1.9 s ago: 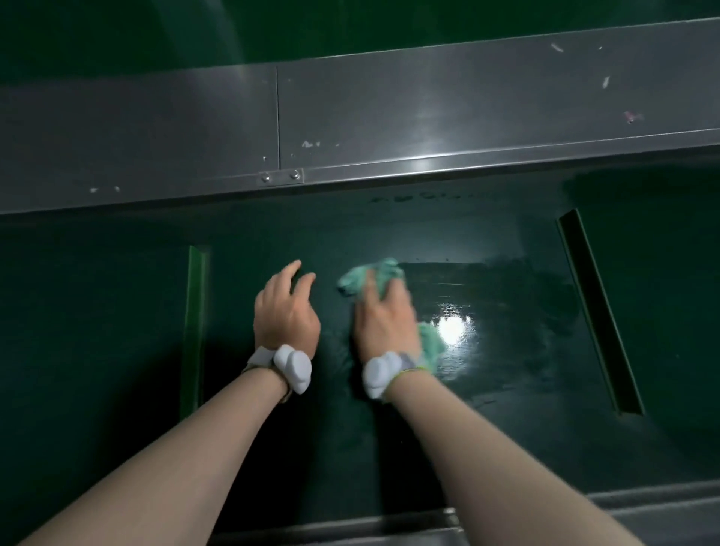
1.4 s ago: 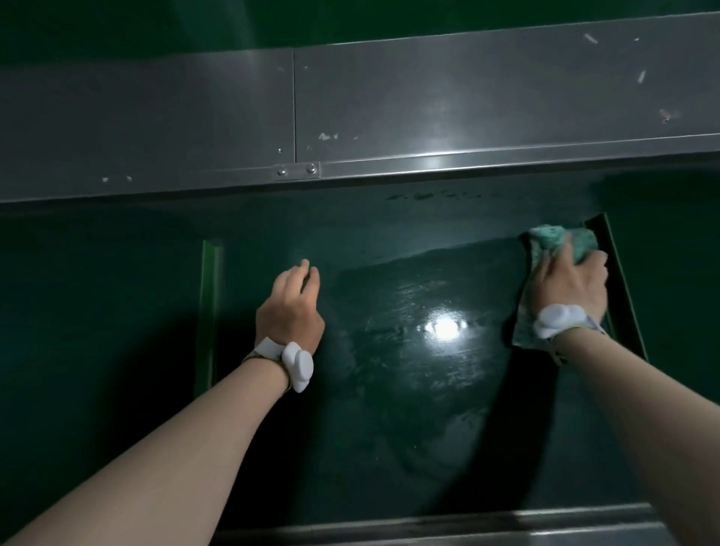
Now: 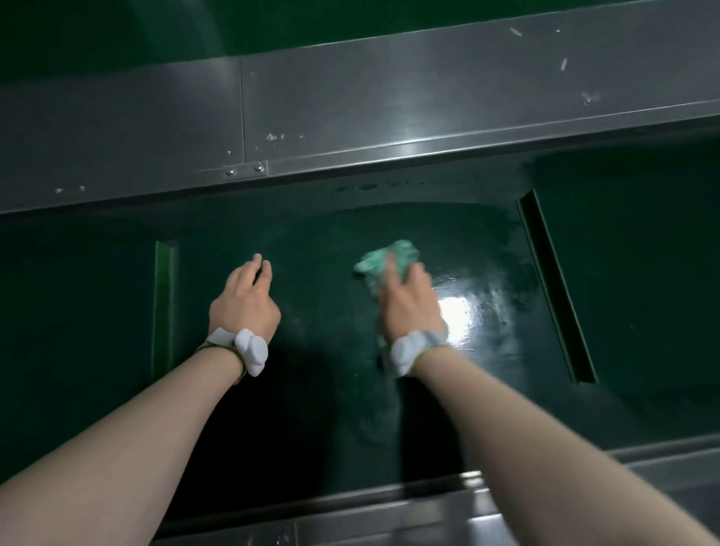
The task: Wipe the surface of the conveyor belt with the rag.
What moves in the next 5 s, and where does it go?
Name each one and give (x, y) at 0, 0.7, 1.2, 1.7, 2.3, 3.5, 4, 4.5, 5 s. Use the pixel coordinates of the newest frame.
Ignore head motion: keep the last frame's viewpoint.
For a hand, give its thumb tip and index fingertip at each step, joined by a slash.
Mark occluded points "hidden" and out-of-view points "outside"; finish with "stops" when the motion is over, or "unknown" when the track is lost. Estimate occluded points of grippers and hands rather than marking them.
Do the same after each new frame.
green patterned rag: (396, 279) (308, 390) (311, 295) (227, 326) (230, 358) (303, 235) (254, 229) (424, 226) (478, 213)
left hand: (259, 296)/(266, 266) (227, 290)/(226, 273) (185, 301)/(171, 273) (151, 299)/(152, 273) (144, 311)/(151, 274) (154, 295)/(158, 284) (164, 296)/(165, 257) (214, 282)/(231, 268) (331, 286)/(344, 273)
right hand: (392, 294)/(393, 253) (289, 414)/(282, 375) (284, 293)/(297, 260) (221, 341)/(209, 307) (210, 376)/(197, 335) (283, 233)/(288, 204) (242, 233)/(240, 202) (406, 229)/(409, 198) (477, 206)/(481, 172)

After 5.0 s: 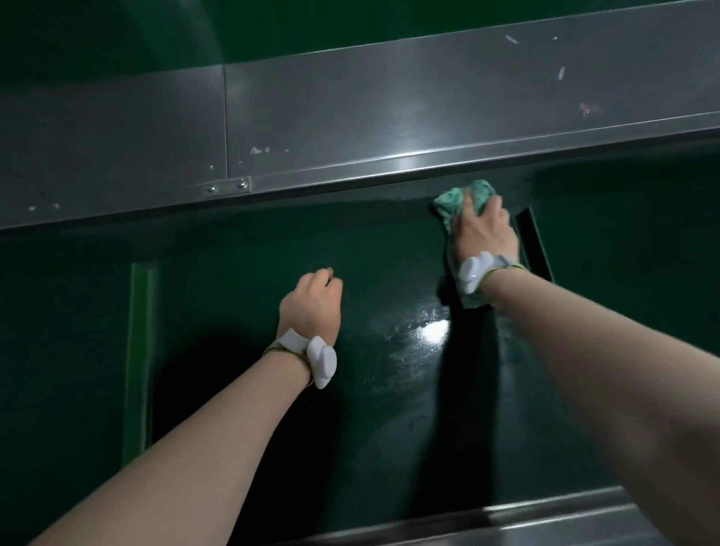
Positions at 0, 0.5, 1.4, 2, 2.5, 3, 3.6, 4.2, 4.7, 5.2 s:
green patterned rag: (470, 231) (366, 239) (519, 338) (357, 385) (507, 378) (303, 442) (529, 413) (410, 418) (518, 412) (290, 463)
left hand: (315, 310)/(330, 295) (333, 279)/(333, 287) (308, 353)/(330, 312) (299, 395)/(300, 370) (286, 419)/(289, 384) (206, 436)/(216, 397) (218, 447)/(228, 410) (296, 434)/(303, 397) (281, 430)/(286, 393) (205, 417)/(206, 391)
right hand: (469, 224)/(473, 189) (344, 241)/(342, 208) (509, 339)/(528, 304) (337, 390)/(342, 350) (493, 360)/(515, 331) (290, 456)/(290, 403) (518, 405)/(538, 370) (417, 442)/(408, 392) (505, 420)/(505, 376) (265, 491)/(259, 440)

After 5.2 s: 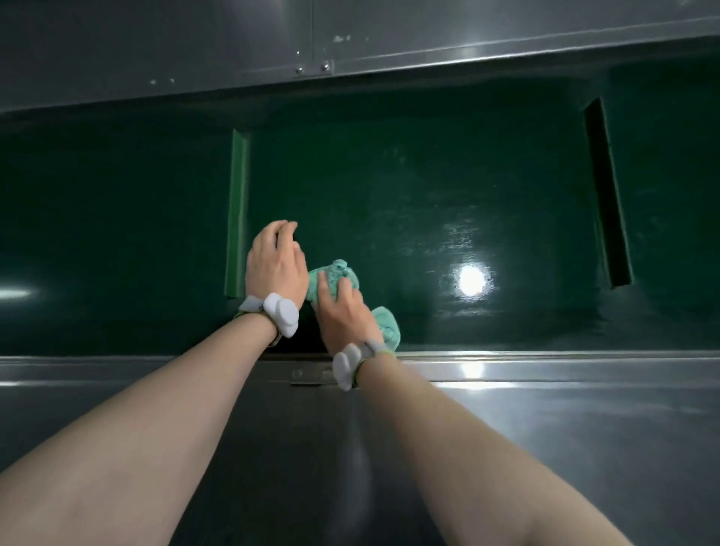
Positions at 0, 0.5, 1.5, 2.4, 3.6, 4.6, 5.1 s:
green patterned rag: (351, 302) (380, 284) (283, 292) (284, 323) (310, 115) (533, 154) (382, 228)
left hand: (292, 246)/(292, 229) (203, 226)/(201, 213) (216, 183)/(221, 173) (223, 212)/(223, 200) (234, 168)/(233, 171) (297, 205)/(292, 192) (328, 228)/(332, 196)
right hand: (331, 317)/(328, 281) (358, 284)/(367, 251) (263, 307)/(248, 278) (270, 342)/(245, 313) (291, 118)/(295, 95) (522, 131)/(544, 119) (366, 237)/(369, 203)

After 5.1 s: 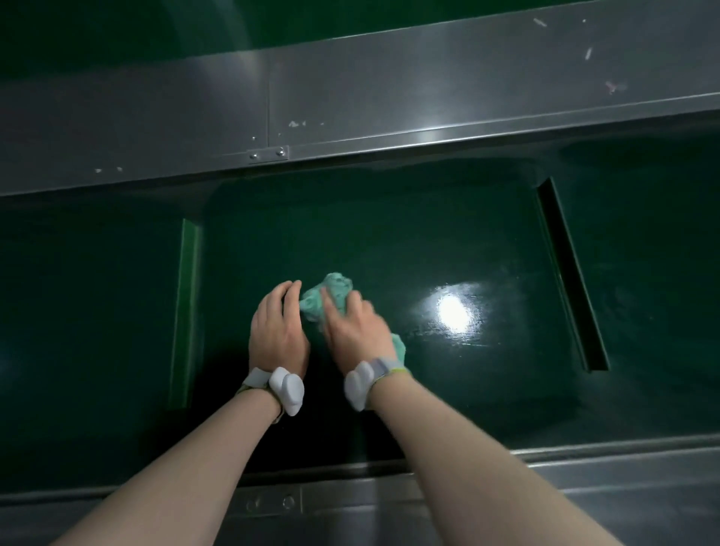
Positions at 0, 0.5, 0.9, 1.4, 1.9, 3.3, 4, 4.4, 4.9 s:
green patterned rag: (347, 315) (461, 299) (436, 301) (393, 351) (499, 221) (370, 274) (447, 325) (449, 358) (458, 409)
left hand: (288, 320)/(291, 286) (290, 328)/(295, 301) (305, 323)/(307, 297) (331, 281)/(320, 259) (333, 278)/(329, 262) (328, 282)/(326, 264) (364, 357)/(356, 336) (442, 347)/(440, 364) (469, 365)/(450, 375)
right hand: (330, 327)/(331, 290) (441, 298)/(455, 269) (418, 312)/(428, 277) (375, 364)/(370, 327) (486, 201)/(505, 183) (356, 283)/(358, 252) (426, 327)/(446, 297) (454, 334)/(452, 309) (489, 340)/(498, 308)

